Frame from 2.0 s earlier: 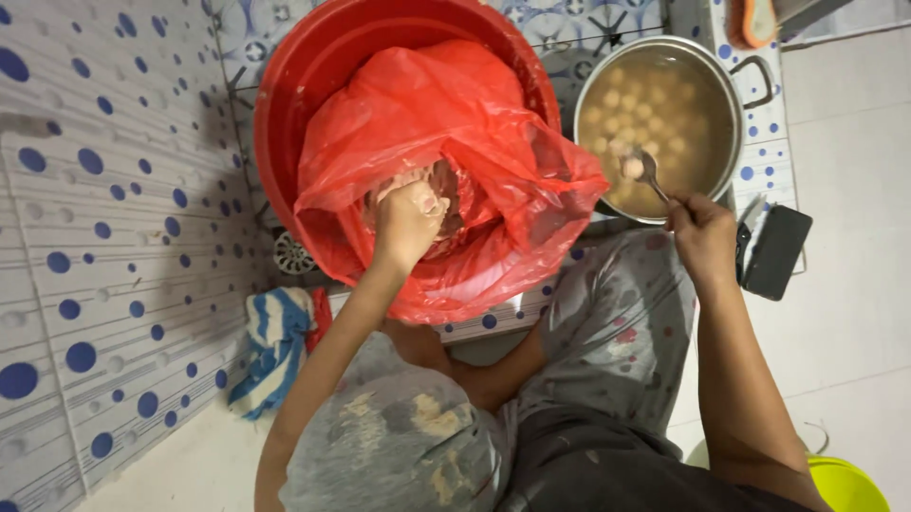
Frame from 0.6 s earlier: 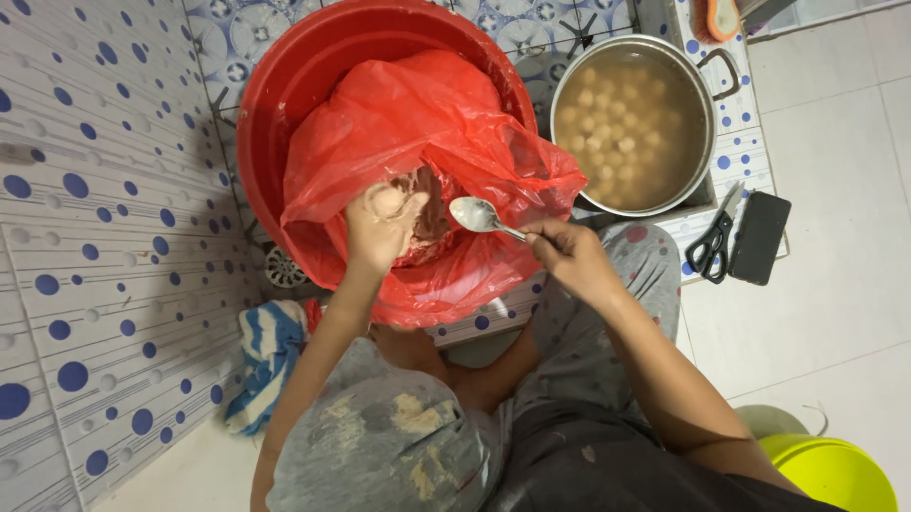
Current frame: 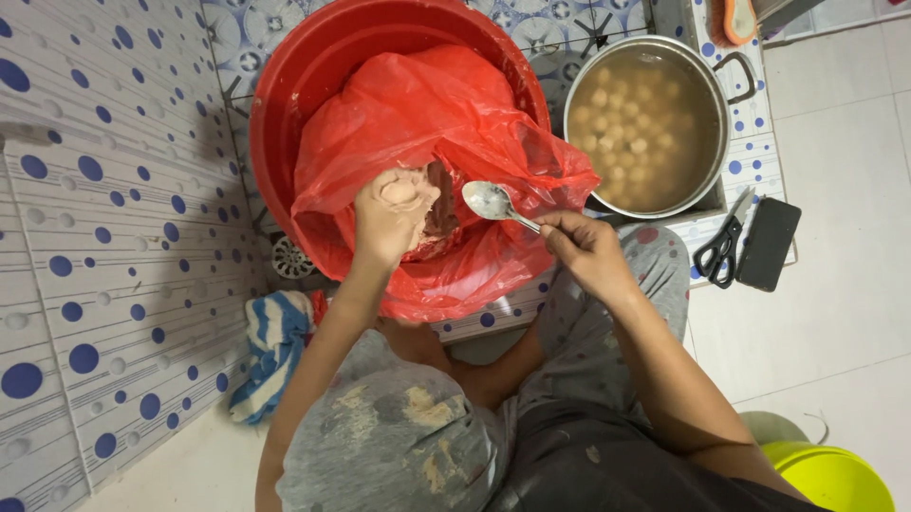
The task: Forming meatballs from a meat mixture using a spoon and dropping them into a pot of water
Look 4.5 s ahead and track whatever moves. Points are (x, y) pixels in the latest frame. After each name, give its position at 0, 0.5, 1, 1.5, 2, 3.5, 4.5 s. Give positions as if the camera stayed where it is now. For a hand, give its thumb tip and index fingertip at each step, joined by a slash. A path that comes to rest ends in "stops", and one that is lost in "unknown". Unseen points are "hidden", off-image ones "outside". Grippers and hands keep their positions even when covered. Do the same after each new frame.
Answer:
metal spoon: (503, 209) (514, 200) (518, 194) (520, 190) (483, 173) (626, 160) (486, 231)
handful of pink meat paste: (406, 195) (417, 200) (409, 197) (412, 197) (425, 199) (433, 206) (399, 207)
left hand: (430, 192)/(416, 181) (435, 180)/(433, 172) (418, 176)/(434, 179) (448, 194)/(435, 195) (470, 204)/(456, 188) (465, 190)/(436, 205) (433, 200)/(413, 204)
right hand: (545, 231)/(534, 227) (555, 222)/(544, 216) (561, 217)/(551, 210) (564, 213)/(554, 206) (534, 214)/(522, 201) (647, 204)/(637, 193) (523, 250)/(510, 244)

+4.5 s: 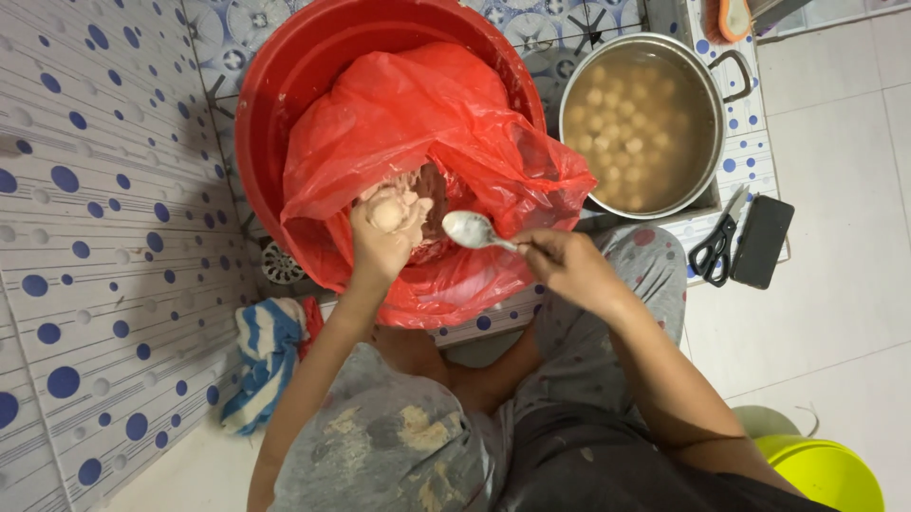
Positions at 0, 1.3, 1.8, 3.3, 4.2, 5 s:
metal spoon: (484, 235) (519, 202) (512, 180) (636, 156) (467, 237) (532, 185)
handful of pink meat paste: (394, 210) (413, 210) (420, 198) (425, 213) (398, 209) (419, 206)
left hand: (429, 203)/(409, 208) (446, 207)/(436, 215) (467, 209)/(447, 186) (446, 210)/(433, 218) (402, 181)/(401, 183) (452, 202)/(442, 192)
right hand: (523, 254)/(509, 248) (555, 225)/(544, 218) (551, 216)/(542, 201) (646, 186)/(640, 177) (507, 249)/(494, 244) (571, 211)/(561, 203)

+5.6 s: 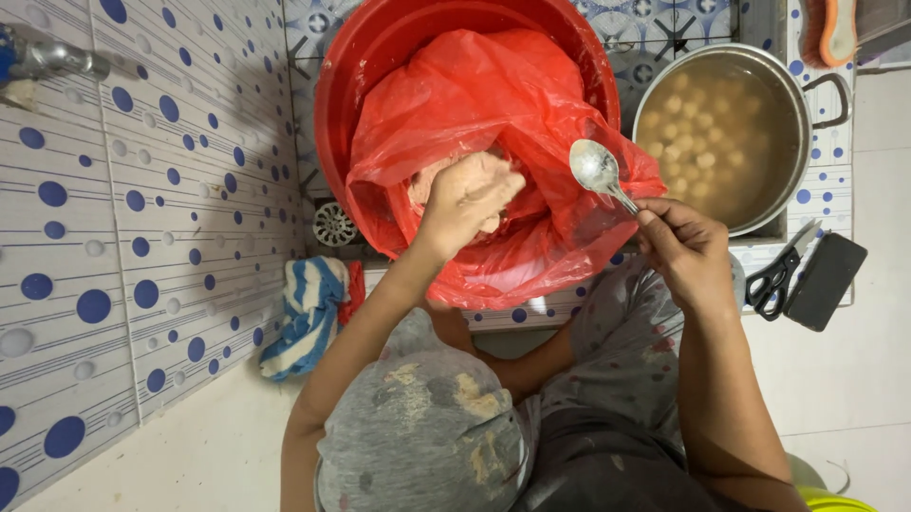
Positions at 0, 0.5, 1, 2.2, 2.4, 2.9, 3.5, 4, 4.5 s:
metal spoon: (606, 179) (608, 175) (544, 176) (740, 204) (721, 187) (697, 190) (702, 191) (700, 189) (707, 182)
handful of pink meat paste: (484, 186) (481, 183) (493, 190) (475, 198) (463, 192) (451, 201) (450, 215) (459, 215) (474, 195)
left hand: (515, 180)/(509, 173) (497, 165)/(501, 187) (525, 197)/(513, 189) (488, 206)/(477, 205) (489, 199)/(468, 187) (466, 205)/(461, 208) (472, 225)/(461, 217) (476, 239)/(470, 226) (496, 197)/(467, 214)
right hand: (642, 212)/(634, 203) (644, 208)/(636, 201) (590, 226)/(576, 214) (753, 232)/(750, 223) (733, 227)/(733, 216) (711, 226)/(708, 216) (710, 226)/(709, 216) (710, 223)/(709, 213) (719, 218)/(713, 207)

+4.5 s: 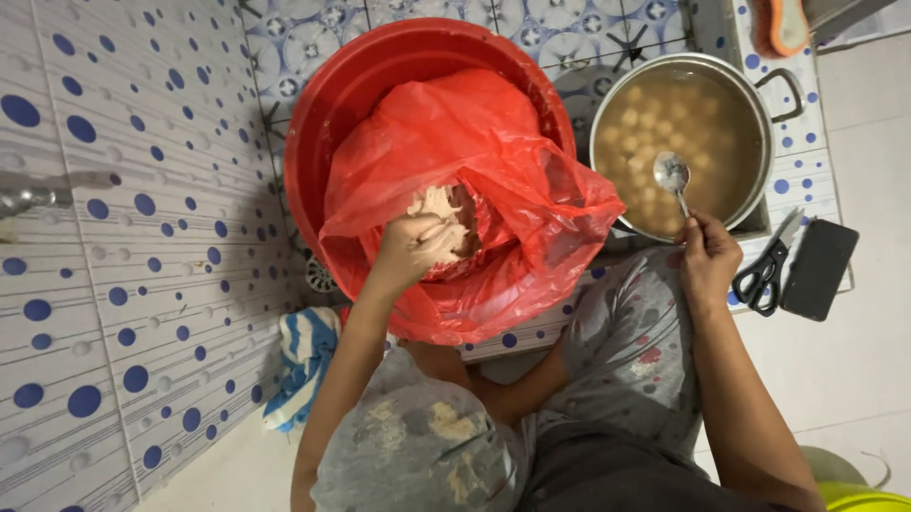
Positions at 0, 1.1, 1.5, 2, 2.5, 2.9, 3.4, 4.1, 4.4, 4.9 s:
metal spoon: (676, 185) (681, 182) (684, 180) (684, 180) (684, 181) (684, 182) (684, 181) (640, 159) (521, 184) (471, 219)
left hand: (460, 233)/(434, 254) (472, 230)/(461, 205) (480, 228)/(472, 209) (458, 224)/(464, 226) (473, 217)/(455, 208) (477, 218)/(468, 200) (471, 236)/(461, 229) (453, 207)/(460, 219) (490, 223)/(470, 191) (478, 232)/(476, 237)
right hand: (693, 219)/(686, 209) (697, 219)/(690, 211) (700, 218)/(692, 210) (701, 217)/(693, 212) (700, 217)/(694, 211) (701, 219)/(693, 212) (701, 219)/(693, 213) (666, 202)/(659, 189) (559, 227)/(551, 213) (514, 255)/(496, 245)

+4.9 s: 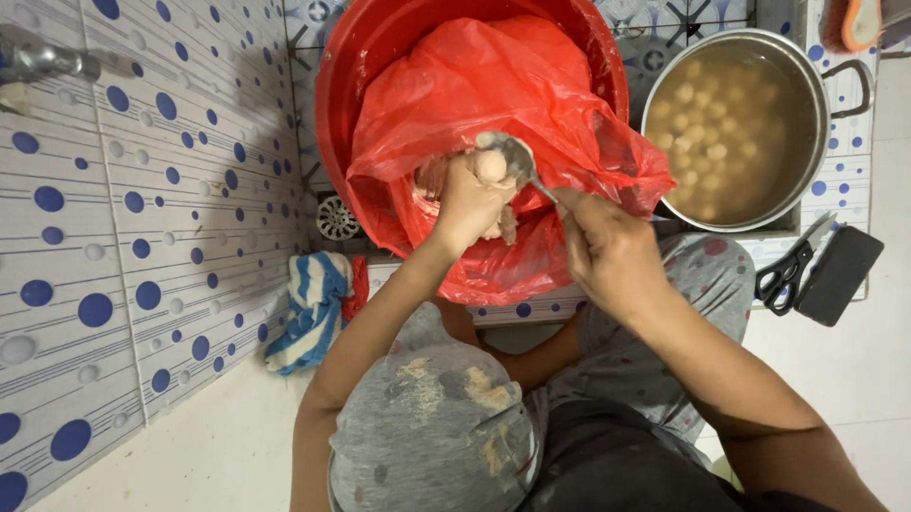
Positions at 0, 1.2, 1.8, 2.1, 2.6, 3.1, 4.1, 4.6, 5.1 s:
metal spoon: (524, 168) (661, 184) (534, 220) (548, 218) (566, 202) (570, 195) (570, 193) (576, 189) (531, 175)
handful of pink meat paste: (492, 189) (501, 187) (491, 188) (467, 178) (471, 190) (476, 188) (485, 189) (487, 184) (496, 198)
left hand: (520, 186)/(518, 192) (531, 164)/(497, 167) (533, 192)/(529, 177) (503, 178)/(482, 168) (499, 169)/(503, 183) (494, 179)/(489, 185) (517, 192)/(510, 186) (513, 173)/(513, 165) (523, 187)/(516, 197)
right hand: (565, 212)/(547, 198) (696, 222)/(686, 223) (561, 230)/(553, 237) (583, 244)/(576, 245) (602, 228)/(592, 223) (606, 225)/(596, 221) (605, 223)/(595, 217) (613, 222)/(604, 213) (569, 218)/(559, 207)

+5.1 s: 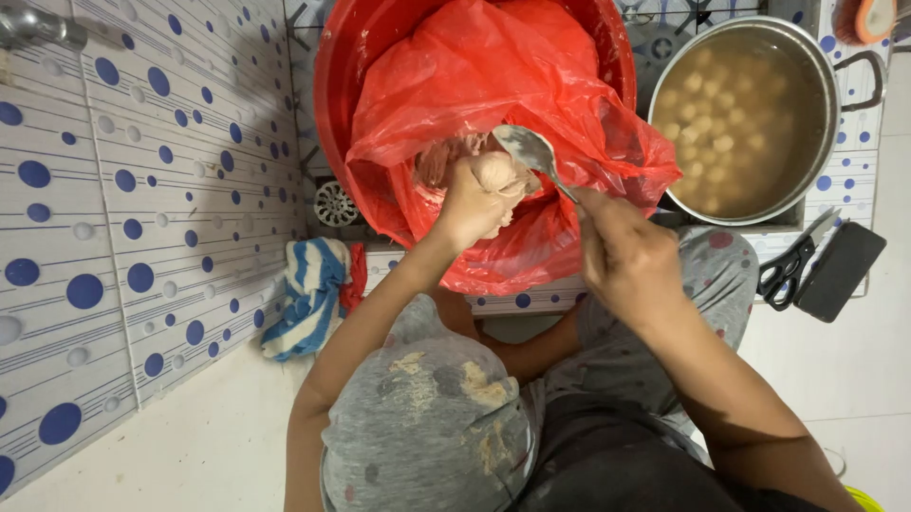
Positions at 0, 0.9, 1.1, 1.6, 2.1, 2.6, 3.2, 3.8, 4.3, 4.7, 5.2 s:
metal spoon: (538, 161) (756, 183) (762, 187) (539, 228) (542, 240) (604, 198) (594, 189) (598, 188) (599, 187) (602, 186) (546, 161)
handful of pink meat paste: (500, 185) (489, 179) (495, 177) (498, 179) (477, 171) (480, 173) (480, 179) (481, 180) (489, 174) (483, 167) (501, 180)
small pale meatball: (495, 171) (741, 172) (732, 188) hidden hidden hidden hidden hidden hidden hidden hidden
left hand: (528, 174)/(520, 184) (507, 176)/(480, 190) (518, 175)/(486, 188) (488, 131)/(498, 143) (489, 145)/(485, 160) (495, 172)/(482, 160) (510, 178)/(490, 186) (506, 179)/(500, 176) (526, 181)/(517, 158) (497, 148)/(494, 141) (528, 175)/(522, 168)
right hand: (576, 206)/(566, 195) (774, 220)/(765, 209) (774, 223)/(768, 201) (571, 244)/(558, 239) (589, 251)/(574, 254) (643, 228)/(632, 221) (634, 219)/(625, 210) (639, 220)/(631, 211) (640, 218)/(631, 209) (641, 217)/(634, 207) (587, 211)/(574, 192)

